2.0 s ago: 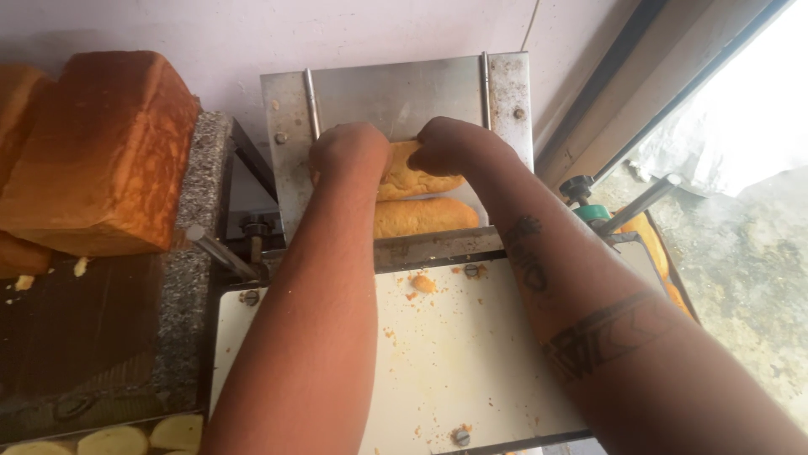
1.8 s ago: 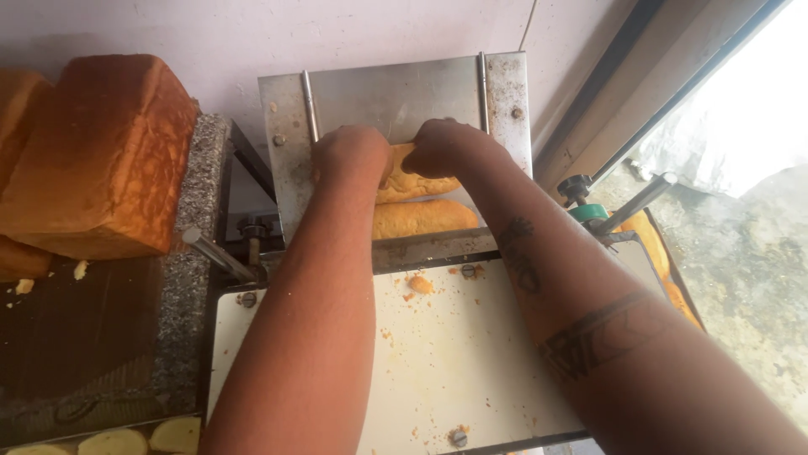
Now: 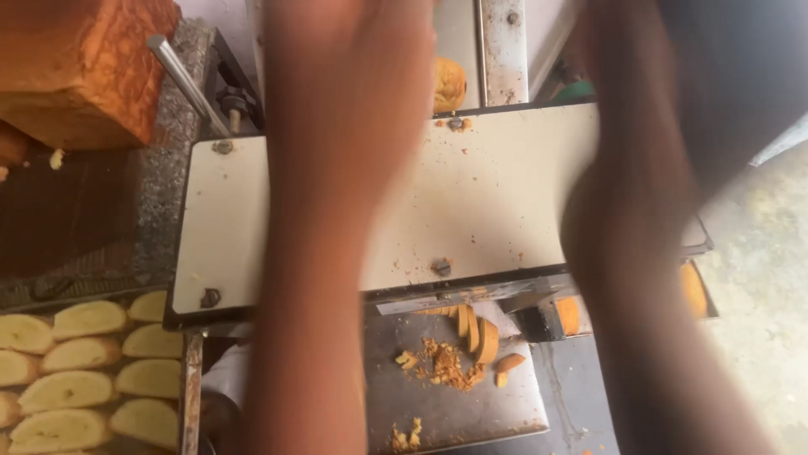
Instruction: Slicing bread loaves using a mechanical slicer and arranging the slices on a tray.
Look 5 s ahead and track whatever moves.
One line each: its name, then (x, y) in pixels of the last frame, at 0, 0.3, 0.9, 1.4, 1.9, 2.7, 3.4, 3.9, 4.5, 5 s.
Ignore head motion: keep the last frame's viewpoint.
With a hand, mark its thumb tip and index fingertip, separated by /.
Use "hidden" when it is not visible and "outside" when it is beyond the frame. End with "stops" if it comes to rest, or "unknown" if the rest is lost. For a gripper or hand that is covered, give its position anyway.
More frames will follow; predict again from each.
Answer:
sliced golden bread roll: (465, 326) (465, 326) (464, 380) (458, 382) (439, 372) (441, 381) (448, 395) (451, 388) (450, 385) (466, 401)
left hand: (389, 56)/(400, 27) (437, 428)/(443, 420) (417, 338)/(371, 320) (423, 336)/(375, 320) (431, 333)/(370, 319) (426, 336)/(378, 319) (428, 344)/(378, 327) (430, 343)/(373, 327) (410, 358)/(379, 337) (410, 370)/(380, 349)

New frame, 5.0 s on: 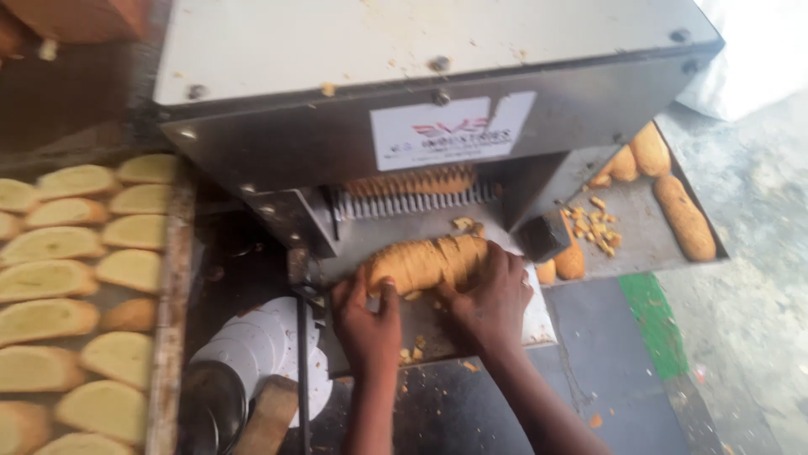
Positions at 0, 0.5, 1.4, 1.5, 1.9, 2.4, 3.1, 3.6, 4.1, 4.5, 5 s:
sliced golden bread roll: (427, 263) (430, 263) (430, 260) (430, 260) (431, 262) (433, 269) (448, 279) (454, 276) (500, 290) outside outside
left hand: (387, 278)/(359, 262) (409, 286)/(363, 263) (412, 285)/(378, 264) (412, 284)/(378, 263) (412, 286)/(379, 265) (421, 305)/(369, 266) (413, 316)/(387, 266) (415, 314)/(391, 255) (420, 347)/(368, 247) (384, 185)/outside (348, 92)/outside
right hand: (441, 287)/(493, 242) (550, 247)/(524, 263) (529, 231)/(510, 244) (532, 235)/(517, 250) (542, 249)/(531, 263) (474, 323)/(493, 265) (464, 307)/(498, 247) (481, 307)/(524, 244) (526, 340)/(592, 226) (601, 140)/outside (446, 47)/outside

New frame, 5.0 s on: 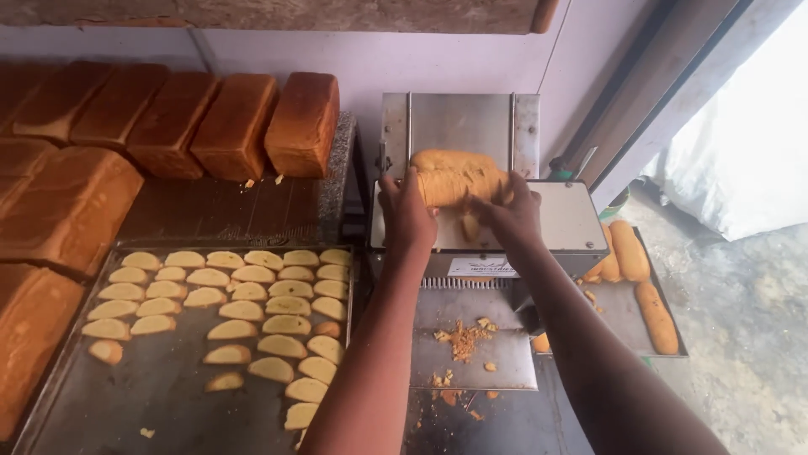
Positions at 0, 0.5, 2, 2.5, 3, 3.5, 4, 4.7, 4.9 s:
small stack of bread slices: hidden hidden hidden (322, 268) (213, 335) (197, 358) (178, 353) (131, 385) (125, 376)
left hand: (429, 213)/(411, 168) (422, 210)/(404, 158) (408, 209)/(401, 182) (268, 272)/(294, 250) (111, 339)/(157, 313) (114, 382)/(142, 387) (72, 373)/(69, 353) (61, 424)/(32, 381) (81, 433)/(83, 399)
right hand: (471, 203)/(508, 175) (472, 196)/(518, 176) (515, 191)/(533, 180) (304, 290)/(309, 269) (114, 356)/(137, 337) (114, 383)/(137, 350) (110, 371)/(122, 340) (38, 419)/(53, 381) (52, 403)/(57, 371)

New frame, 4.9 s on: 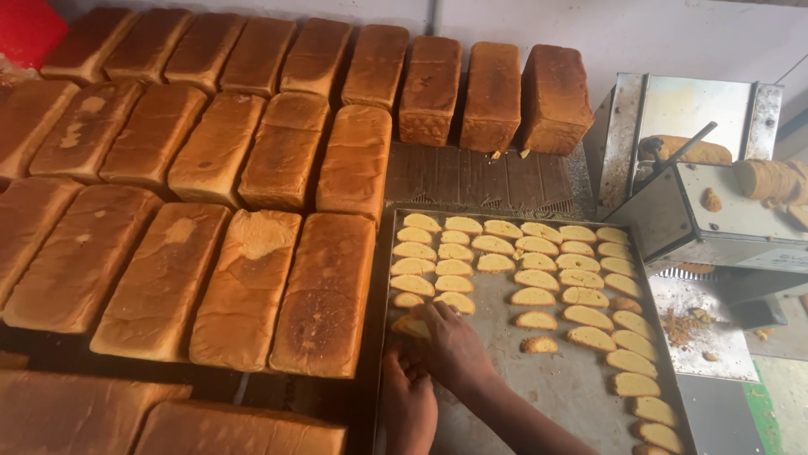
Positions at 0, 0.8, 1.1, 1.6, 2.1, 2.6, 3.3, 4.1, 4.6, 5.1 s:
sliced golden bread roll: (774, 181) (774, 181) (774, 181) (774, 181) (774, 181) (774, 181) (796, 173) (790, 185) (777, 182) (781, 180)
small stack of bread slices: (412, 326) (450, 334) (450, 342) (417, 340) (410, 326) (401, 323) stops
small stack of bread slices: hidden hidden hidden hidden hidden hidden hidden hidden (718, 191) (619, 251)
left hand: (424, 371)/(407, 342) (435, 373)/(398, 336) (435, 375)/(403, 338) (436, 365)/(416, 343) (442, 355)/(424, 335) (706, 261)/(709, 236) (766, 200)/(751, 145) (764, 218)/(767, 166) (713, 204)/(721, 166) (617, 254)/(613, 219)
right hand: (417, 342)/(415, 314) (454, 357)/(450, 324) (455, 361)/(449, 329) (417, 360)/(411, 334) (432, 353)/(427, 325) (727, 254)/(729, 240) (767, 207)/outside (766, 215)/outside (765, 213)/outside (725, 246)/(775, 203)

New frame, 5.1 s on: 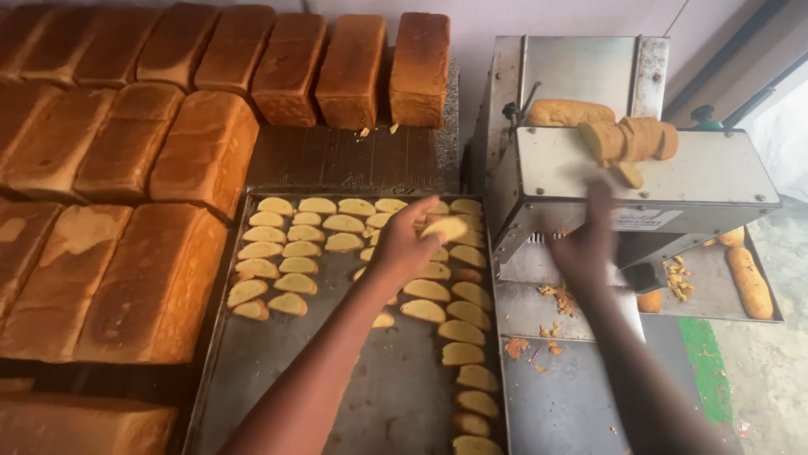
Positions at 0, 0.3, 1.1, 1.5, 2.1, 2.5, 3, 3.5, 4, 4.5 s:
small stack of bread slices: (444, 230) (367, 280) (323, 266) (319, 285) (326, 298) (334, 283) (342, 280) (336, 278) stops
left hand: (441, 233)/(439, 198) (378, 299)/(372, 258) (315, 276)/(302, 240) (315, 282)/(313, 245) (316, 270)/(322, 245) (324, 281)/(325, 245) (320, 297)/(320, 271) (322, 288)/(323, 267) (484, 232)/(511, 195) (599, 180)/(610, 122)
right hand: (528, 220)/(566, 172) (380, 314)/(365, 279) (324, 278)/(316, 263) (317, 293)/(314, 276) (333, 311)/(319, 297) (337, 295)/(325, 283) (353, 296)/(351, 279) (356, 290)/(353, 276) (539, 214)/(551, 198) (646, 199)/(672, 171)

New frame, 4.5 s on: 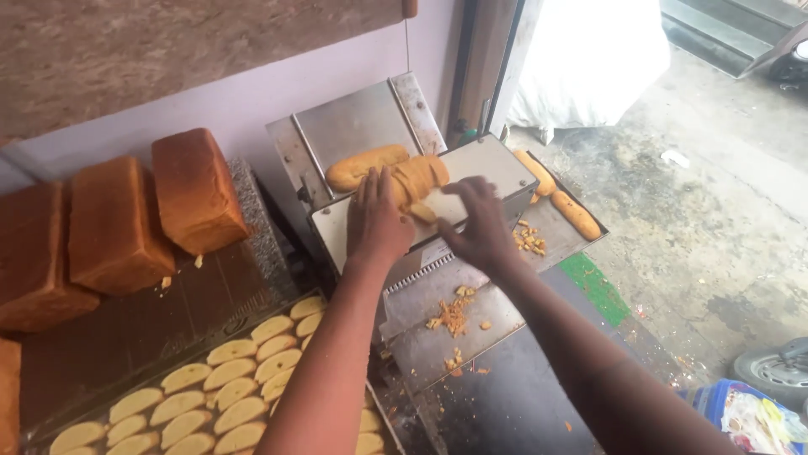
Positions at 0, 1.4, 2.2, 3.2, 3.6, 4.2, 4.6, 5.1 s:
sliced golden bread roll: (415, 178) (423, 169) (423, 169) (423, 169) (423, 169) (423, 169) (420, 166) (342, 249)
left hand: (402, 215)/(380, 162) outside outside outside outside (394, 225)/(384, 190) (397, 216)/(378, 186) (306, 256)/(322, 236)
right hand: (442, 221)/(447, 189) outside outside outside outside (442, 218)/(445, 184) (411, 187)/(431, 142) (350, 270)/(353, 247)

